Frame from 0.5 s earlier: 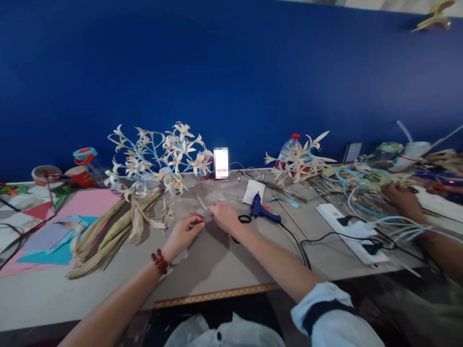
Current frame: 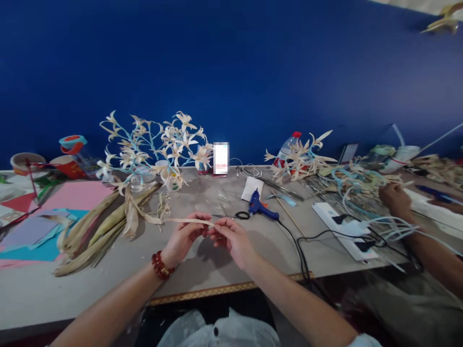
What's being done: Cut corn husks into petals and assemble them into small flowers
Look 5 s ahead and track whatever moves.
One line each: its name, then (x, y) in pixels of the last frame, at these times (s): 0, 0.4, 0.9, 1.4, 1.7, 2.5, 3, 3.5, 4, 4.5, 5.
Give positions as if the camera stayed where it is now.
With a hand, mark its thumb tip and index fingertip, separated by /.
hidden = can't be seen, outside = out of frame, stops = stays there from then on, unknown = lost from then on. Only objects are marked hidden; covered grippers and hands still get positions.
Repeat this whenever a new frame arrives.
black-handled scissors: (236, 217) (236, 217) (226, 220) (231, 224) (229, 218) (201, 230) (201, 228) (203, 228) (207, 222) (204, 228) (204, 228)
narrow corn husk strip: (194, 222) (197, 211) (191, 208) (183, 206) (182, 206) (175, 205) (175, 204) (176, 202) (187, 203) (190, 198) (190, 198)
left hand: (204, 221)/(208, 217) (202, 219)/(202, 220) (197, 216)/(196, 218) (193, 214)/(193, 218) (192, 213)/(193, 217) (188, 210)/(187, 214) (188, 210)/(189, 215) (190, 210)/(188, 214) (196, 215)/(195, 219) stops
right hand: (216, 225)/(216, 226) (214, 223)/(213, 225) (231, 232)/(234, 222) (239, 235)/(241, 227) (237, 224)/(237, 224) (204, 236)/(210, 242) (205, 234)/(211, 242) (206, 236)/(216, 242) (210, 229)/(214, 238) (206, 236)/(213, 242) (202, 238)/(216, 242)

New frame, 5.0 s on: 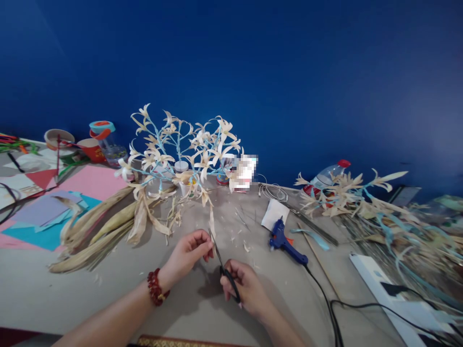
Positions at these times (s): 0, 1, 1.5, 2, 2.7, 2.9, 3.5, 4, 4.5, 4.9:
black-handled scissors: (223, 268) (229, 267) (239, 252) (241, 253) (231, 260) (224, 265) (224, 268) stops
small corn husk petal: hidden (214, 248) (225, 268) (221, 260) (213, 240) (208, 236) (207, 237) (208, 236) (213, 241) (213, 242)
left hand: (215, 242)/(211, 247) (215, 242)/(211, 248) (226, 269)/(226, 269) (225, 263)/(226, 252) (218, 245)/(214, 248) (213, 240)/(209, 244) (213, 241)/(207, 244) (213, 240)/(208, 243) (214, 245)/(211, 254) (216, 247)/(211, 258)
right hand: (216, 277)/(229, 281) (223, 274)/(237, 280) (224, 271)/(233, 259) (225, 268)/(233, 260) (224, 271)/(232, 269) (223, 281)/(230, 277) (219, 280)/(228, 280) (217, 281)/(231, 281) (224, 282)/(233, 282) (220, 284)/(232, 282)

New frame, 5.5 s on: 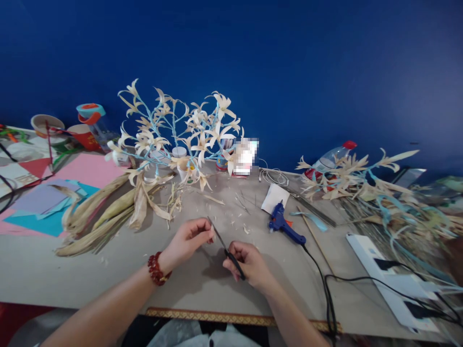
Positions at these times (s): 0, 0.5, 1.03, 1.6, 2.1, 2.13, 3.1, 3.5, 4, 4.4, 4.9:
black-handled scissors: (226, 251) (240, 238) (248, 239) (234, 244) (224, 250) (224, 250) (235, 234) (232, 243) (234, 249) stops
small corn husk petal: (212, 229) (219, 233) (226, 250) (217, 230) (213, 226) (213, 226) (215, 228) stops
left hand: (216, 231)/(211, 240) (219, 234)/(217, 238) (225, 242)/(221, 247) (220, 234)/(213, 235) (216, 231)/(210, 232) (216, 231)/(210, 232) (216, 230)/(212, 233) (217, 232)/(215, 232) (214, 226)/(217, 231) (213, 234)/(215, 237) (210, 226)/(216, 230)
right hand: (220, 263)/(235, 263) (221, 256)/(228, 241) (228, 253)/(236, 245) (226, 253)/(232, 254) (218, 260)/(227, 261) (218, 259)/(227, 261) (232, 244)/(240, 240) (239, 252)/(242, 242) (223, 230)/(223, 233) stops

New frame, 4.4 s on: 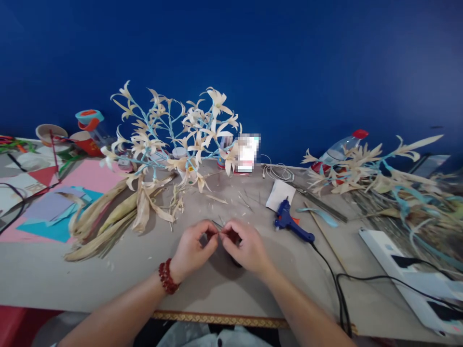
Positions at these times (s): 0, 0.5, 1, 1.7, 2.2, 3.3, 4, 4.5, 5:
left hand: (216, 235)/(218, 239) (212, 227)/(218, 231) (208, 226)/(214, 232) (217, 233)/(220, 240) (216, 235)/(222, 238) (216, 234)/(218, 239) (216, 234)/(218, 240) (215, 233)/(217, 238) (212, 230)/(214, 235)
right hand: (224, 236)/(224, 238) (226, 233)/(225, 237) (229, 230)/(228, 234) (224, 233)/(225, 237) (223, 234)/(224, 238) (221, 235)/(221, 237) (231, 228)/(230, 231) (234, 227)/(233, 229) (237, 222)/(235, 225)

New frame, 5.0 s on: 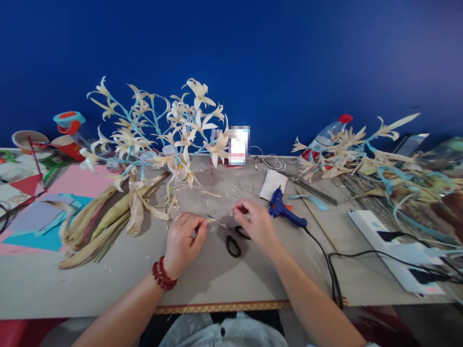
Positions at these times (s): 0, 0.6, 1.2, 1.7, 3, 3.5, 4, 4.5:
small corn husk petal: (212, 221) (213, 225) (211, 225) (214, 225) (215, 228) (218, 224) (219, 220) (217, 234)
left hand: (205, 224)/(208, 229) (209, 227)/(211, 233) (207, 227)/(209, 234) (207, 228)/(209, 234) (214, 228)/(214, 233) (211, 226)/(214, 223) (210, 226)/(213, 223) (214, 233)/(213, 236)
right hand: (230, 214)/(228, 217) (216, 227)/(216, 229) (214, 228)/(214, 228) (219, 224)/(220, 222) (216, 223)/(220, 227) (222, 218)/(227, 223) (228, 214)/(232, 219) (219, 234)/(221, 237)

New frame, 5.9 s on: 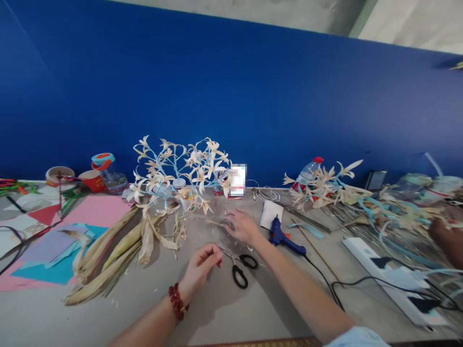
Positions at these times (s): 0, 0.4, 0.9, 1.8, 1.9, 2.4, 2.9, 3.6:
black-handled scissors: (236, 261) (236, 261) (237, 263) (233, 251) (228, 251) (226, 255) stops
narrow corn husk strip: (215, 223) (218, 223) (213, 241) (208, 237) stops
left hand: (223, 252)/(220, 262) (218, 243)/(218, 246) (216, 242)/(216, 250) (208, 237)/(209, 240) (207, 235)/(207, 237) (211, 238)/(210, 241) stops
right hand: (226, 224)/(224, 221) (225, 227)/(223, 229) (239, 267)/(242, 259) (238, 253)/(238, 259) (233, 257)/(234, 263) (230, 265)/(232, 269) (230, 265)/(235, 270) (229, 268)/(238, 270)

